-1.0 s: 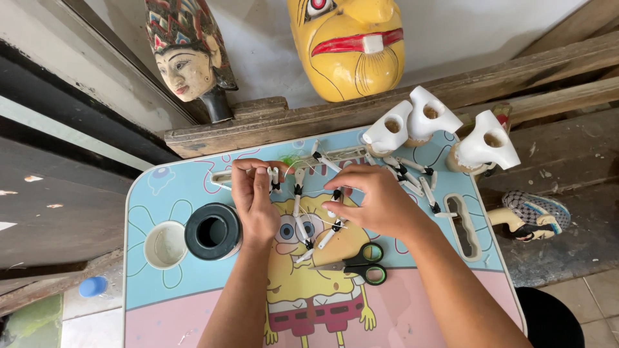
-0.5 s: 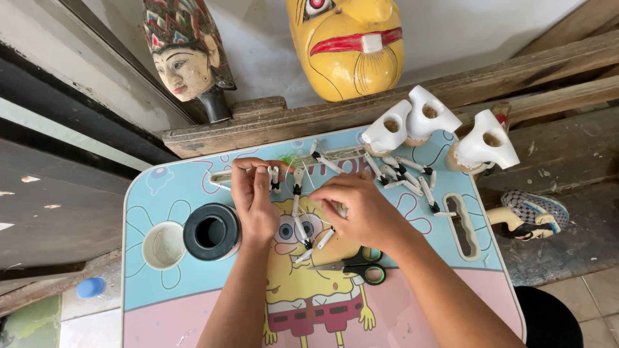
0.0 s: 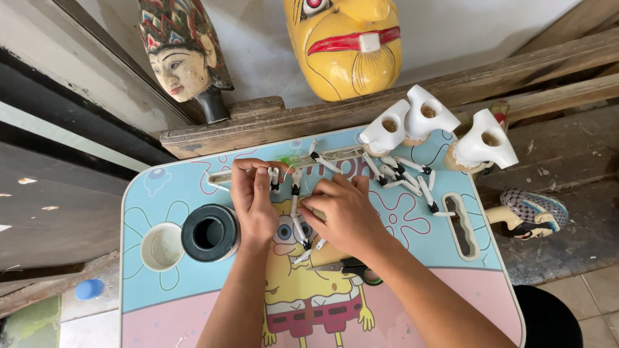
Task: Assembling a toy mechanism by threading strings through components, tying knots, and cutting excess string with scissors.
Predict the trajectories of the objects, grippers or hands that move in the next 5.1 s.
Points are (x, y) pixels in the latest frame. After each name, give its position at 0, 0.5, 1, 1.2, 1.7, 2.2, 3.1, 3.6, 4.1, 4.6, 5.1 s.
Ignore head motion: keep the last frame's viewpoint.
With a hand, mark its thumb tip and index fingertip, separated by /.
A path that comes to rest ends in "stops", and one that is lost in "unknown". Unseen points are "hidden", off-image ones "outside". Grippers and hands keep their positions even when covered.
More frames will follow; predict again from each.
white jointed toy limb with black joint: (274, 177) (275, 178) (271, 176) (269, 174) (265, 172) (267, 168) (279, 168) stops
white string: (304, 167) (302, 170) (305, 165) (303, 164) (296, 167) (299, 162) (331, 158) (329, 157) (327, 151) (320, 184) (325, 187)
left hand: (258, 167)/(266, 169) (260, 166)/(269, 169) (255, 166)/(263, 168) (252, 166)/(261, 167) (246, 165)/(255, 165) (251, 161)/(257, 158) (259, 165)/(265, 161) (256, 161)/(261, 157) stops
right hand: (302, 207)/(304, 209) (300, 209)/(302, 212) (318, 184)/(314, 185) (316, 185)/(312, 185) (316, 184)/(310, 181) (317, 172)/(315, 169) (381, 158)/(378, 154) (376, 151)/(374, 146) (357, 158)/(355, 150) (356, 196)/(347, 191) (365, 206)/(359, 210)

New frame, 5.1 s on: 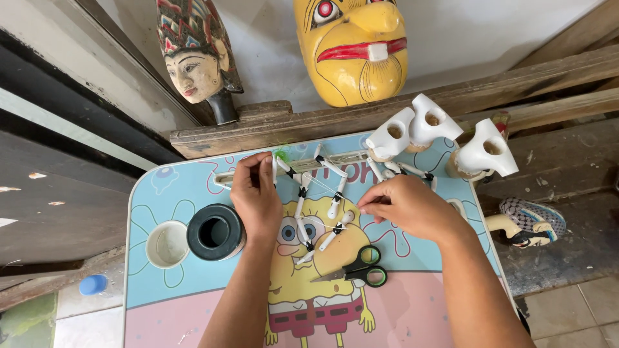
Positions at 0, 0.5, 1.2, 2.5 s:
white string: (330, 189) (331, 189) (334, 189) (354, 179)
left hand: (264, 160)/(267, 157) (262, 160)/(264, 155) (261, 159)/(263, 156) (285, 165)/(286, 161)
right hand: (369, 209)/(363, 213) (363, 204)/(356, 205) (367, 209)/(363, 211) (386, 194)/(381, 194)

